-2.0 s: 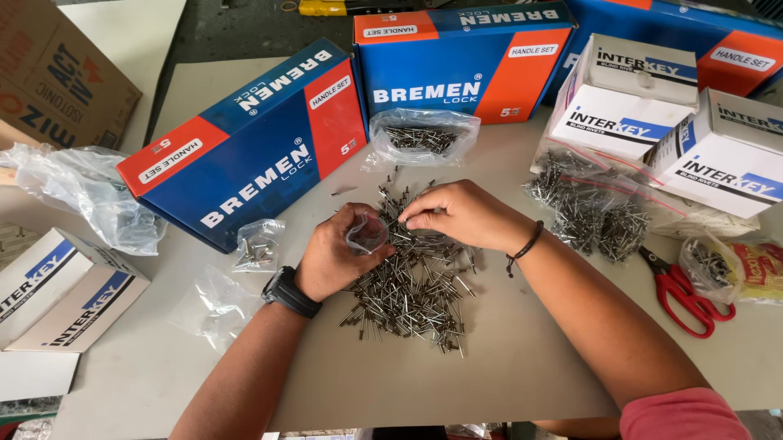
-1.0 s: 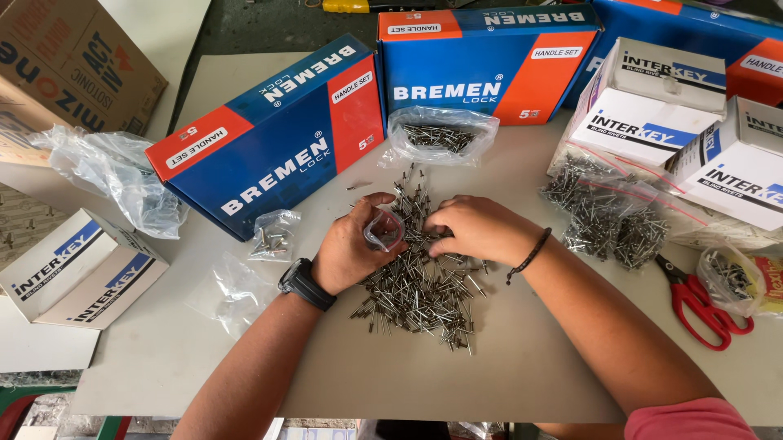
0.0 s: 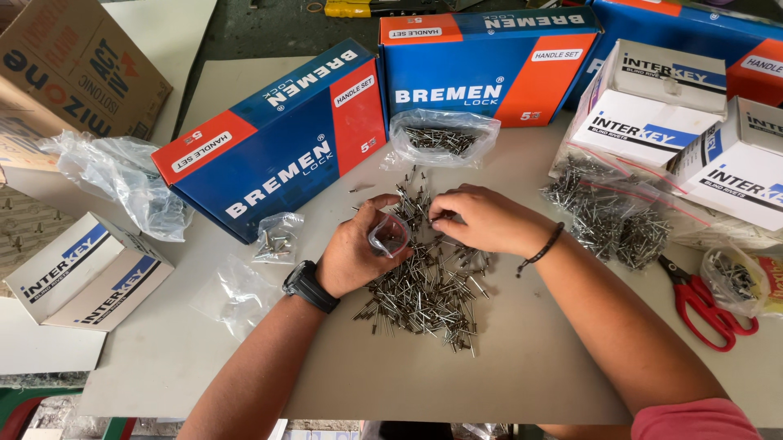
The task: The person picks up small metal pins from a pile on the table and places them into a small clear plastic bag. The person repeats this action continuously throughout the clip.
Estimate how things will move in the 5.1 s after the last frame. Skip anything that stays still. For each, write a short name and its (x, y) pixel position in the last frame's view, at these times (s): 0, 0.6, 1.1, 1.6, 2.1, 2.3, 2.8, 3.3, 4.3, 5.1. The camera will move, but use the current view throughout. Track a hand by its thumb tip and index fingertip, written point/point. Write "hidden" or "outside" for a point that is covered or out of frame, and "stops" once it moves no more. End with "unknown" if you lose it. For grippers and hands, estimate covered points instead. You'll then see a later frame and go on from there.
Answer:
left hand: (411, 255)/(401, 200) (410, 256)/(392, 187) (412, 258)/(394, 191) (412, 257)/(394, 191) (413, 258)/(394, 189) (413, 258)/(393, 190) (412, 256)/(393, 189) (412, 258)/(394, 187) (411, 259)/(391, 189) (410, 250)/(382, 180)
right hand: (437, 221)/(434, 224) (401, 218)/(393, 204) (426, 245)/(428, 244) (438, 228)/(438, 229) (417, 219)/(407, 202) (423, 254)/(423, 219) (440, 221)/(436, 223) (409, 227)/(397, 221) (433, 238)/(430, 230) (424, 187)/(422, 185)

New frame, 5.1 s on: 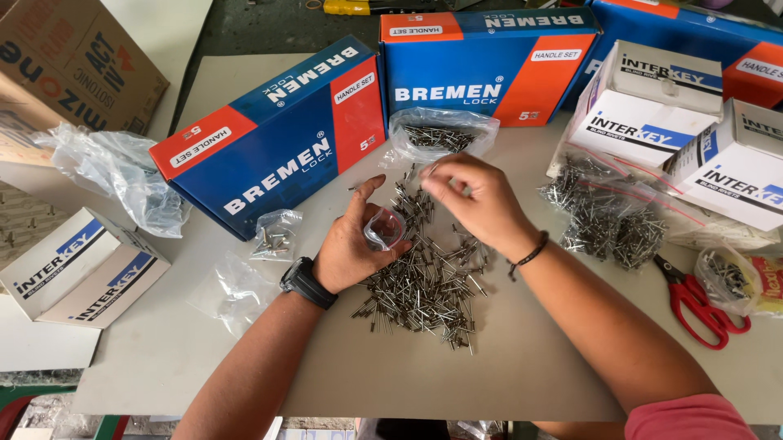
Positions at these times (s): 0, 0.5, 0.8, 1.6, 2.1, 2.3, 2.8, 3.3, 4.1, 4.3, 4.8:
right hand: (424, 184)/(422, 183) (421, 211)/(421, 187) (420, 230)/(417, 224) (422, 218)/(419, 216) (410, 210)/(400, 202) (410, 213)/(392, 187) (428, 244)/(429, 238) (432, 220)/(426, 218) (416, 258)/(418, 237) (421, 242)/(424, 242) (412, 196)/(404, 196)

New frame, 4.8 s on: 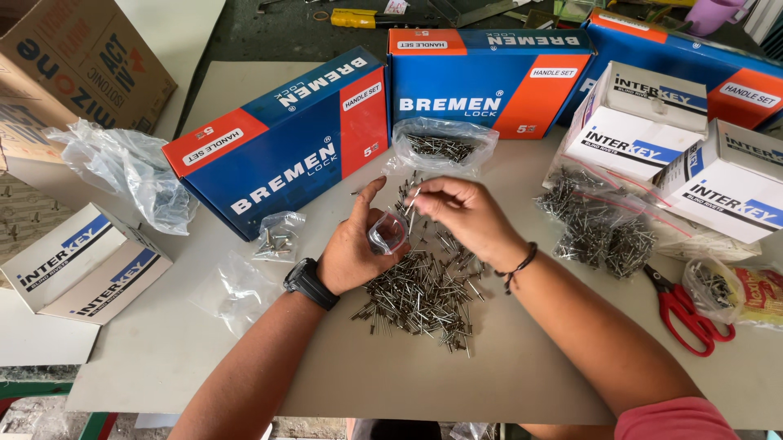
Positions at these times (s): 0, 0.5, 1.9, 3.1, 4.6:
right hand: (416, 201)/(408, 201) (421, 228)/(414, 209) (415, 247)/(421, 241) (437, 212)/(433, 199) (407, 205)/(401, 203)

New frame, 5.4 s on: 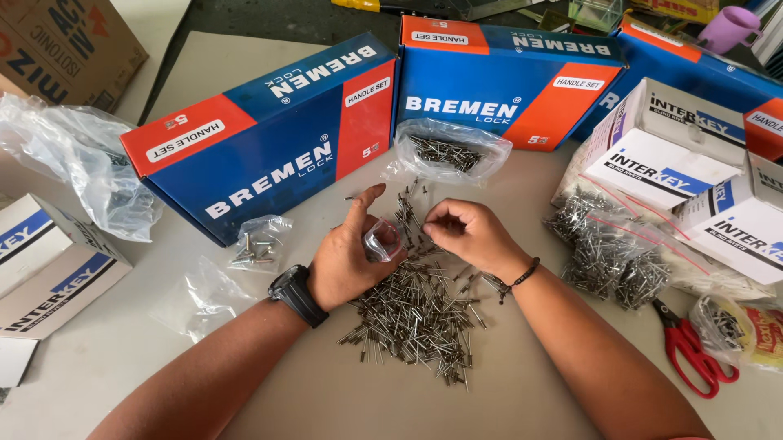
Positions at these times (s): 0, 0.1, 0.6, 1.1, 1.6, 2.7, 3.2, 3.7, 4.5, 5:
right hand: (430, 231)/(425, 223) (429, 221)/(426, 208) (414, 245)/(409, 232) (416, 223)/(408, 203) (412, 234)/(408, 227) (458, 186)/(453, 181) (424, 208)/(420, 189) (404, 243)/(406, 237) (431, 220)/(423, 214) (409, 224)/(405, 212)

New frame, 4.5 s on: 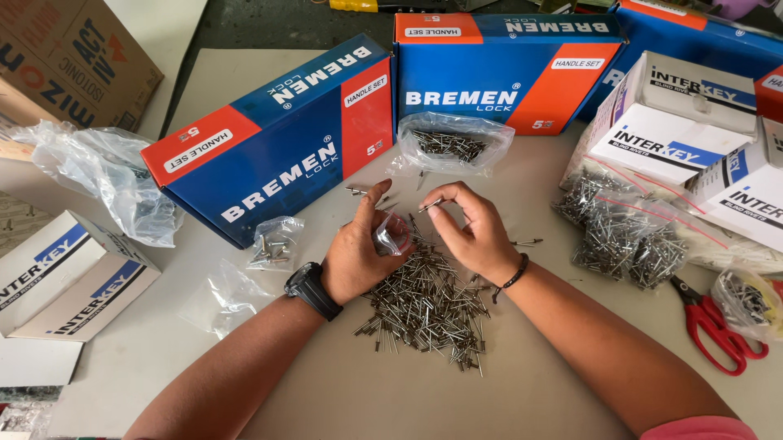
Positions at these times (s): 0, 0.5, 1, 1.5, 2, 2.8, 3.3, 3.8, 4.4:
small clear plastic bag: (394, 235) (392, 230) (380, 225) (387, 227) (389, 231) (391, 234) stops
left hand: (412, 252)/(391, 181) (410, 248)/(384, 177) (399, 239)/(374, 176) (414, 247)/(393, 194) (415, 245)/(396, 207) (409, 244)/(399, 212) stops
right hand: (434, 209)/(426, 204) (412, 215)/(409, 204) (405, 242)/(401, 229) (424, 207)/(419, 196) (425, 205)/(413, 197) (419, 217)/(414, 213) (419, 213)/(411, 206) (425, 241)/(423, 235) (421, 209)/(413, 202)

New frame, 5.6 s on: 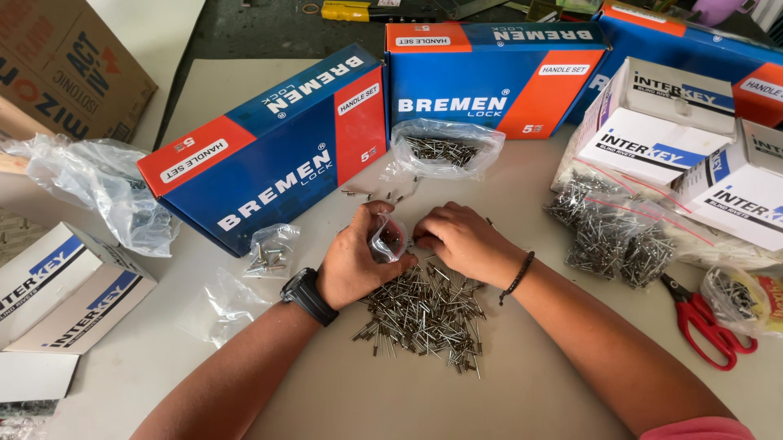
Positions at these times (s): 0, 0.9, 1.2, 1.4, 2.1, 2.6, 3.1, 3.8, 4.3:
left hand: (414, 263)/(392, 213) (410, 260)/(389, 201) (406, 257)/(389, 201) (405, 256)/(390, 200) (413, 263)/(393, 198) (406, 253)/(389, 196) (403, 255)/(386, 194) (400, 243)/(378, 189) (404, 256)/(384, 192)
right hand: (418, 240)/(418, 238) (420, 236)/(420, 212) (411, 258)/(415, 253) (417, 244)/(413, 243) (421, 216)/(408, 209) (415, 261)/(418, 253) (399, 244)/(395, 236) (411, 233)/(401, 226) (407, 240)/(398, 222)

